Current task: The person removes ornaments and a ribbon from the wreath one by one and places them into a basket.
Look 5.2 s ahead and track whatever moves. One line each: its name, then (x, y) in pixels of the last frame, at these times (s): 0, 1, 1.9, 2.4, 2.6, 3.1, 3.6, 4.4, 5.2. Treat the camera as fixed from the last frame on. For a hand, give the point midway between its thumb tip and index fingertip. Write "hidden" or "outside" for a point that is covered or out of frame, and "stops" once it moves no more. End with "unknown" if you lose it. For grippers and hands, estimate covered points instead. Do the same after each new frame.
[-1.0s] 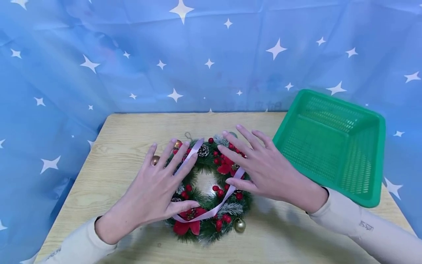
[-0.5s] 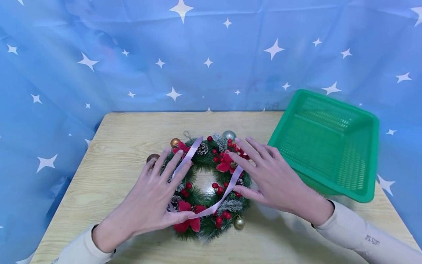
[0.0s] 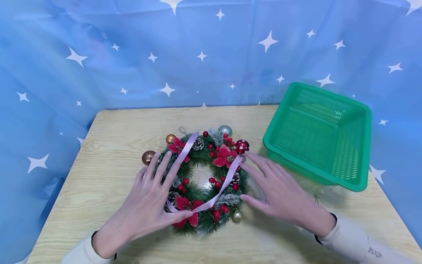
small gold ball ornament: (237, 216) (237, 216) (237, 215) (239, 212) (239, 210) (245, 210) (245, 204) (250, 195) (273, 168)
right hand: (245, 179) (249, 201) (243, 213) (244, 212) (245, 213) (248, 213) (250, 207) (255, 199) (278, 171)

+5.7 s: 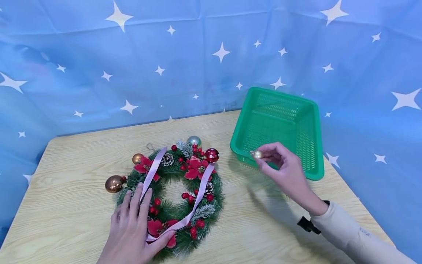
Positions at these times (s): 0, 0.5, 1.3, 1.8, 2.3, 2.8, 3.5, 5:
small gold ball ornament: (258, 155) (270, 144) (277, 145) (271, 153) (271, 157) hidden hidden (267, 154)
right hand: (262, 157) (274, 145) (281, 146) (276, 155) (275, 158) (275, 154) (268, 140) (213, 191)

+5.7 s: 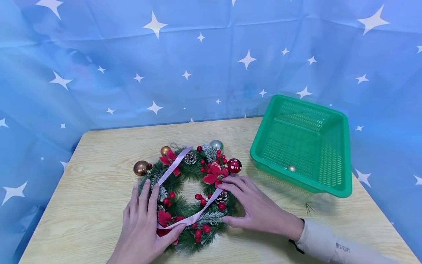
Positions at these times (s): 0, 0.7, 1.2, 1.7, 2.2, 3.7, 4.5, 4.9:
red polka-dot ball ornament: (234, 166) (235, 169) hidden hidden hidden (245, 190) (246, 183) (252, 172)
large shiny silver ball ornament: (216, 147) (218, 148) (221, 148) (222, 147) (222, 150) (230, 153) stops
right hand: (224, 202) (225, 202) (225, 193) (222, 192) (219, 197) (246, 188) (247, 183) (253, 172)

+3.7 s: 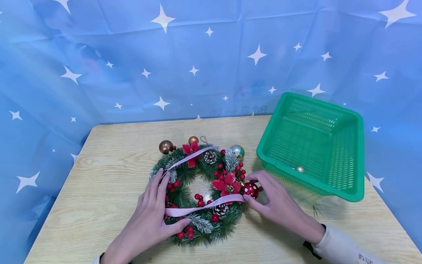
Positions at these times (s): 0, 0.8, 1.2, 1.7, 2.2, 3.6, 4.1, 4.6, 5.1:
red polka-dot ball ornament: (251, 190) (252, 182) (257, 171) (277, 152) (299, 146) (309, 158) (309, 160) (303, 161) (303, 161)
right hand: (251, 188) (253, 184) (259, 173) (281, 154) (302, 146) (310, 158) (310, 160) (309, 158) (310, 149)

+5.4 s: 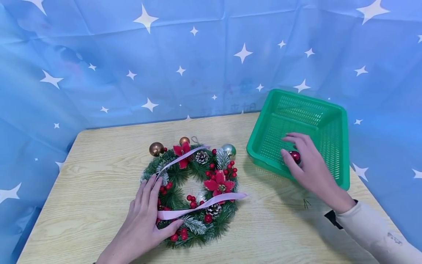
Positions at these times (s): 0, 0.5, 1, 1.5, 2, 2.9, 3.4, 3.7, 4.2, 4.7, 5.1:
large shiny silver ball ornament: (229, 151) (229, 151) (229, 152) (231, 153) (231, 153) (233, 156) (239, 158) (238, 159) (240, 161) (244, 170) (245, 173)
right hand: (288, 146) (264, 161) (245, 178) (232, 192) (226, 190) (226, 196) (228, 184) (222, 185) (221, 188) (219, 195) (228, 188)

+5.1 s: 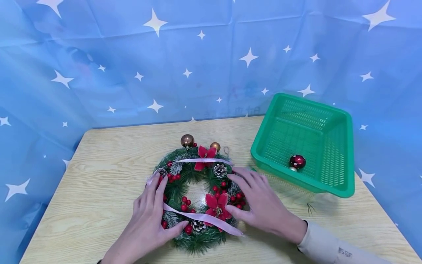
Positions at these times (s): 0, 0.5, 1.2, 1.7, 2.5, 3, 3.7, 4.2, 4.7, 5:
large shiny silver ball ornament: (249, 176) (250, 180) (251, 182) (254, 182) (257, 173) (272, 161) (298, 155) (303, 160) (307, 162) (306, 164)
right hand: (232, 190) (248, 174) (250, 181) (252, 181) (257, 172) (273, 159) (299, 152) (303, 156) (305, 159) (305, 161)

